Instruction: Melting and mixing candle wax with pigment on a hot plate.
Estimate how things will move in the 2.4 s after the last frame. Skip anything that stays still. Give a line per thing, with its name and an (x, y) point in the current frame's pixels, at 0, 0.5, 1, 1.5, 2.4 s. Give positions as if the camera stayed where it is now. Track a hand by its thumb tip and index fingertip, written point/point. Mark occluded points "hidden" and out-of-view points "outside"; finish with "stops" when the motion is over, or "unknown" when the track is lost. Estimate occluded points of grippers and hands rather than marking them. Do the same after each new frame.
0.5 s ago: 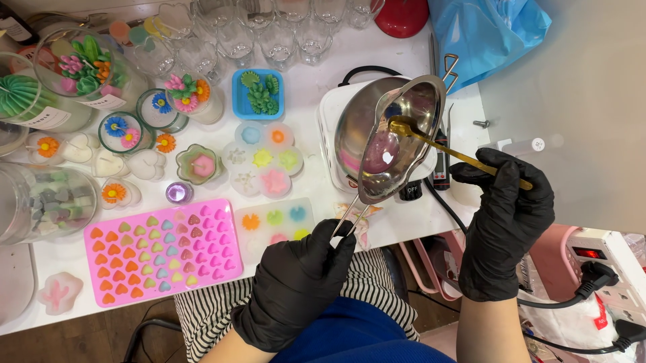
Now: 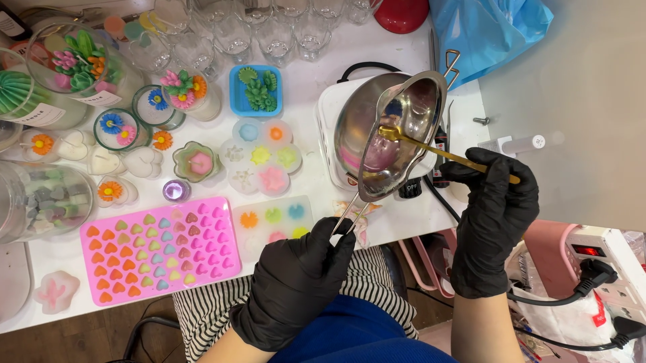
stainless steel melting pot with wire handle: (402, 136) (402, 136) (401, 134) (398, 133) (398, 121)
long gold stirring spoon: (449, 155) (443, 162) (446, 162) (460, 147) (462, 144)
left hand: (347, 245)/(343, 219) (347, 243)/(344, 219) (348, 242)/(344, 219) (347, 243)/(343, 218) (363, 234)/(378, 221)
right hand: (496, 168)/(484, 165) (494, 166)/(484, 161) (492, 166)/(482, 159) (512, 165)/(500, 159) (506, 141)/(500, 135)

